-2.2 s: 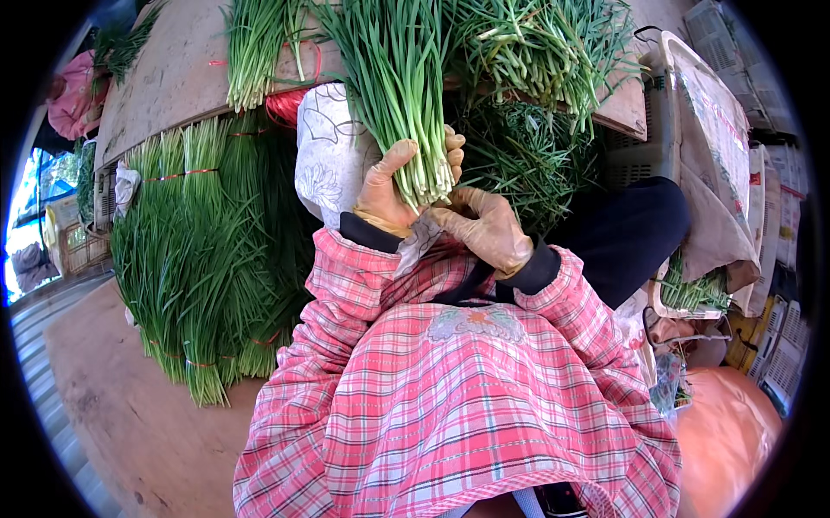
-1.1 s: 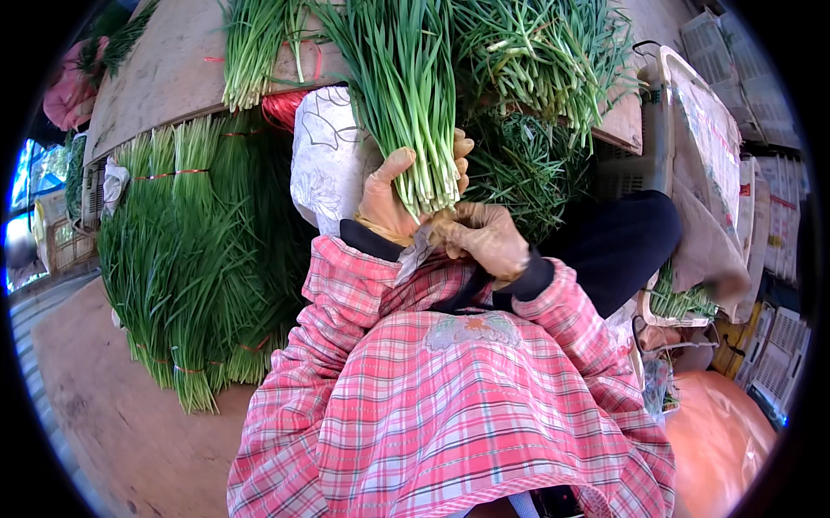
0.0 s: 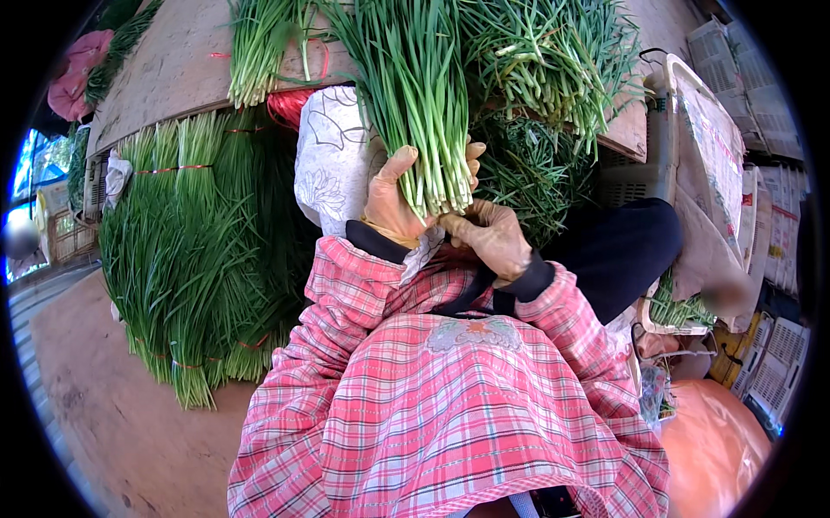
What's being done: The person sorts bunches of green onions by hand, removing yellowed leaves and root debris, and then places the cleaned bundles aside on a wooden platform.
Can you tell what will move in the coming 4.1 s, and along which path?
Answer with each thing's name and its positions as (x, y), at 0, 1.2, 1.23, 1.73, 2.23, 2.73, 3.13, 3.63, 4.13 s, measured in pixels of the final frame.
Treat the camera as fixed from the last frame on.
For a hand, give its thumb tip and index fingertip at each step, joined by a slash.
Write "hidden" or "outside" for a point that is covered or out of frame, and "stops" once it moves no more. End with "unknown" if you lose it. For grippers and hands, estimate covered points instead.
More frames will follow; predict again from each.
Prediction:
large loose bunch of green onions: (418, 91) (407, 69) (411, 69) (376, 49) (368, 110) (372, 112) (374, 115) (374, 112) (399, 98)
left hand: (405, 145)/(462, 136) (435, 159)/(453, 147) (439, 161)/(454, 148) (418, 201)/(420, 175) (373, 228)/(401, 206) (382, 235)/(403, 210) (393, 235)/(395, 205) (385, 239)/(403, 211) (380, 263)/(399, 223)
right hand: (449, 221)/(449, 213) (456, 169)/(463, 147) (457, 170)/(460, 149) (425, 183)/(436, 149) (382, 217)/(381, 185) (381, 206)/(384, 184) (377, 210)/(384, 177) (376, 214)/(385, 173) (381, 240)/(379, 199)

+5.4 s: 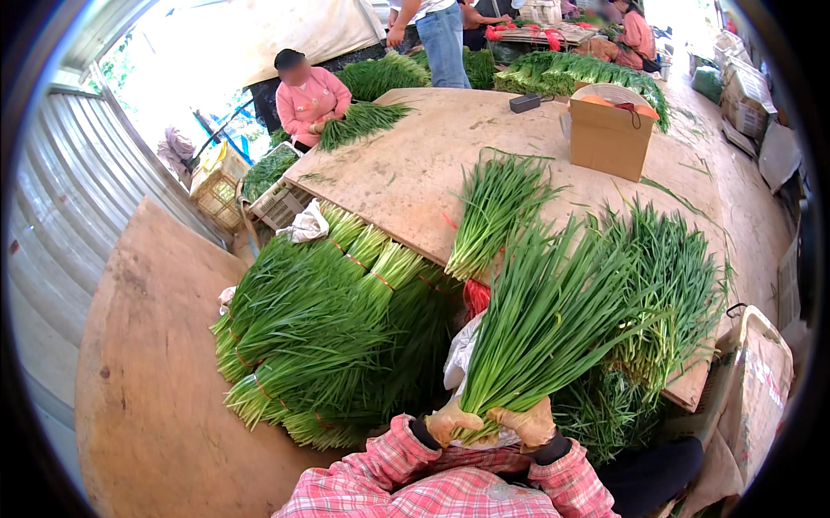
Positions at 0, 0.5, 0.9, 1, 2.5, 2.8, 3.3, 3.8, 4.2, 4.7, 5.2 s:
large loose bunch of green onions: (534, 326) (548, 324) (548, 327) (557, 325) (503, 336) (502, 339) (505, 340) (502, 343) (503, 341) (508, 342) (502, 351)
left hand: (478, 425)/(501, 399) (482, 430)/(506, 404) (482, 430)/(503, 406) (479, 435)/(504, 409) (455, 412)/(474, 393) (459, 412)/(476, 393) (463, 416)/(475, 399) (466, 418)/(475, 408) (473, 421)/(479, 402) (483, 420)/(491, 400) (456, 428)/(473, 402)
right hand: (489, 412)/(497, 388) (494, 414)/(504, 385) (496, 416)/(506, 385) (502, 418)/(510, 385) (562, 390)/(558, 389) (579, 413)/(578, 407) (538, 409)/(548, 392) (599, 402)/(601, 395) (476, 416)/(487, 413) (489, 425)/(492, 420) (583, 437)/(588, 435)

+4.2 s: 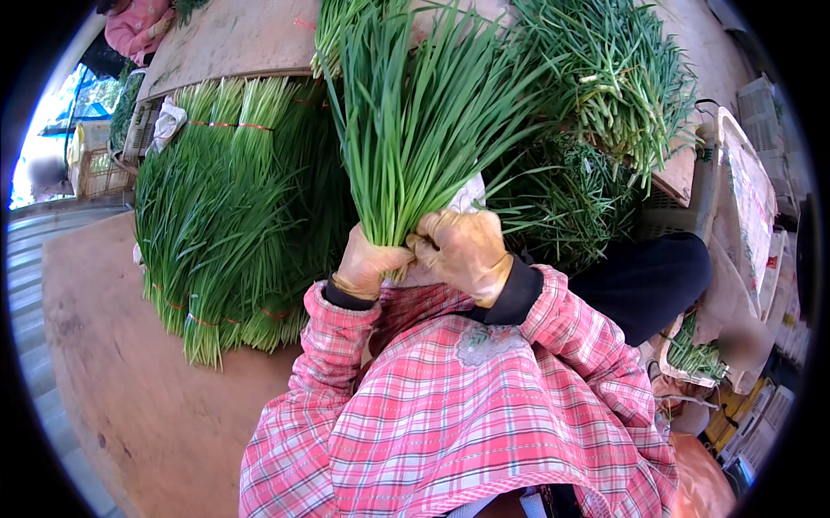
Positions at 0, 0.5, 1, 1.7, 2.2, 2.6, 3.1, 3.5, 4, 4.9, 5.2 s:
large loose bunch of green onions: (418, 132) (425, 131) (422, 145) (406, 134) (408, 138) (412, 137) (396, 132) (399, 136) (408, 136) (416, 142) (410, 138)
left hand: (419, 250)/(417, 222) (431, 245)/(431, 214) (400, 267)/(410, 223) (374, 264)/(391, 227) (381, 263)/(396, 233) (386, 266)/(399, 222) (388, 263)/(395, 197) (382, 265)/(395, 216) (391, 270)/(404, 222) (391, 268)/(403, 223) (386, 266)/(395, 224)
right hand: (419, 242)/(432, 233) (438, 252)/(441, 243) (569, 239)/(573, 235) (454, 196)/(463, 191) (508, 157)/(504, 157) (460, 194)/(452, 164) (458, 176)/(469, 143) (543, 163)/(546, 161) (478, 162)/(484, 151) (615, 227)/(620, 213) (518, 211)/(522, 199)

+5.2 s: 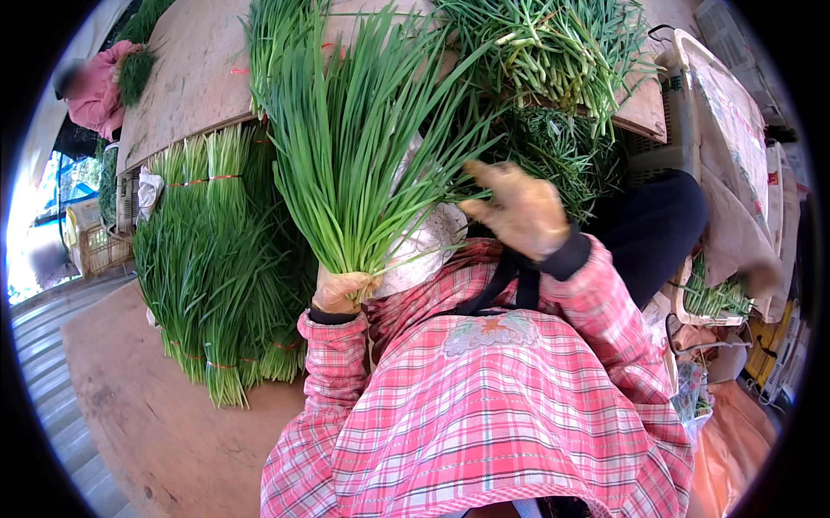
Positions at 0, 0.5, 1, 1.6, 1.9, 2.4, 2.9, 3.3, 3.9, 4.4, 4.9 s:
large loose bunch of green onions: (357, 153) (371, 154) (384, 147) (350, 151) (353, 165) (358, 142) (349, 152) (359, 158) (365, 155) (359, 164) (339, 173)
left hand: (363, 281)/(365, 239) (388, 276)/(381, 240) (395, 271)/(381, 232) (380, 282)/(366, 232) (377, 285)/(370, 243) (380, 273)/(366, 231) (379, 276)/(369, 231) (385, 275)/(374, 231) (393, 259)/(379, 231) (370, 279)/(365, 241) (367, 285)/(355, 233)
right hand: (479, 197)/(481, 183) (508, 178)/(503, 157) (404, 137)/(384, 125) (396, 203)/(366, 176) (409, 219)/(389, 191) (370, 208)/(349, 188) (366, 208)/(361, 177) (370, 199)/(367, 189) (387, 255)/(388, 233) (521, 181)/(528, 165) (408, 235)/(386, 199)

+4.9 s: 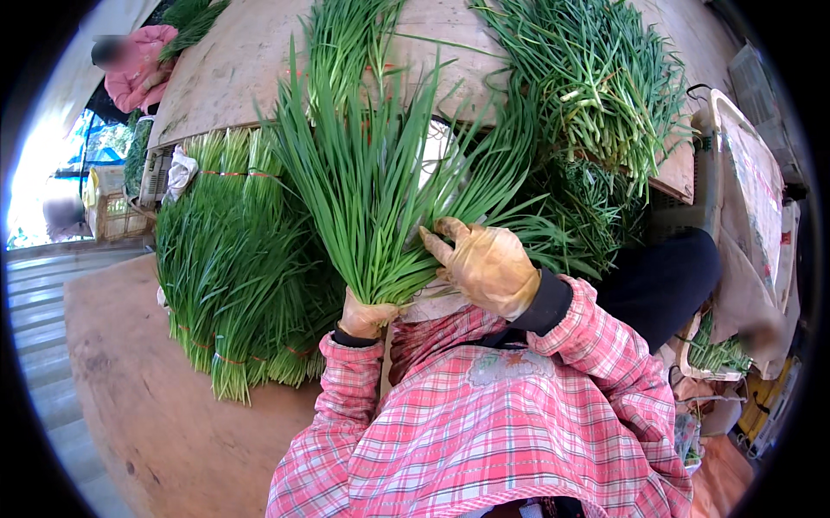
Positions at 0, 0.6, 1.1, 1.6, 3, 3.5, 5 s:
large loose bunch of green onions: (386, 194) (393, 183) (381, 187) (391, 180) (393, 177) (393, 180) (345, 166)
left hand: (399, 307)/(393, 255) (401, 308)/(394, 268) (400, 302)/(393, 258) (403, 300)/(396, 258) (405, 289)/(402, 262) (406, 285)/(401, 257) (345, 292)/(344, 251)
right hand: (448, 266)/(432, 228) (439, 207)/(424, 178) (426, 197)/(432, 187) (440, 189)/(437, 170) (435, 186)/(428, 159) (453, 193)/(448, 178) (459, 317)/(458, 298)

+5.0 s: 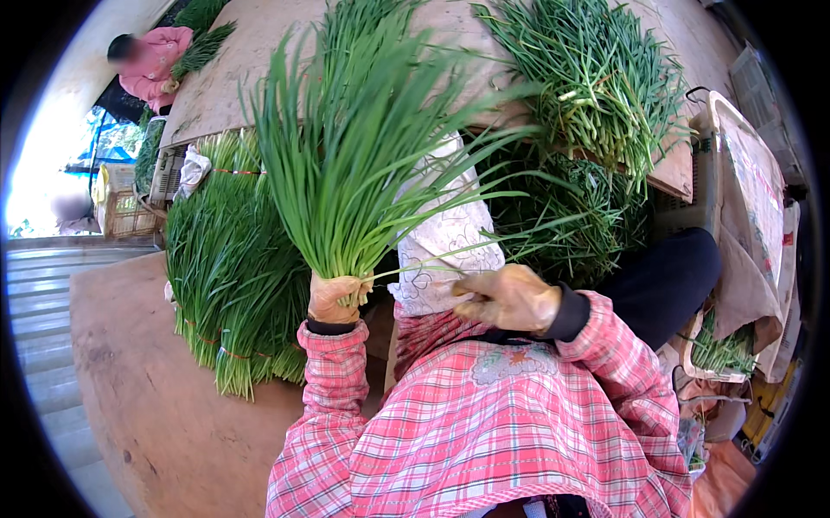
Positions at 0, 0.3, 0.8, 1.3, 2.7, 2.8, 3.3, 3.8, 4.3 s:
large loose bunch of green onions: (357, 162) (319, 165) (329, 148) (439, 144) (482, 176) (487, 173) (467, 178) (468, 186) (463, 197)
left hand: (353, 283)/(353, 244) (339, 292)/(333, 247) (381, 282)/(367, 246) (432, 280)/(393, 223) (375, 254)/(386, 213) (383, 252)/(381, 207) (402, 247)/(381, 202) (386, 245)/(373, 205) (381, 242)/(366, 203)
right hand: (464, 309)/(463, 291) (386, 264)/(391, 241) (348, 259)/(352, 197) (413, 246)/(404, 207) (449, 252)/(436, 222) (483, 257)/(474, 225) (534, 219)/(530, 193) (531, 157)/(534, 149) (577, 222)/(579, 191)

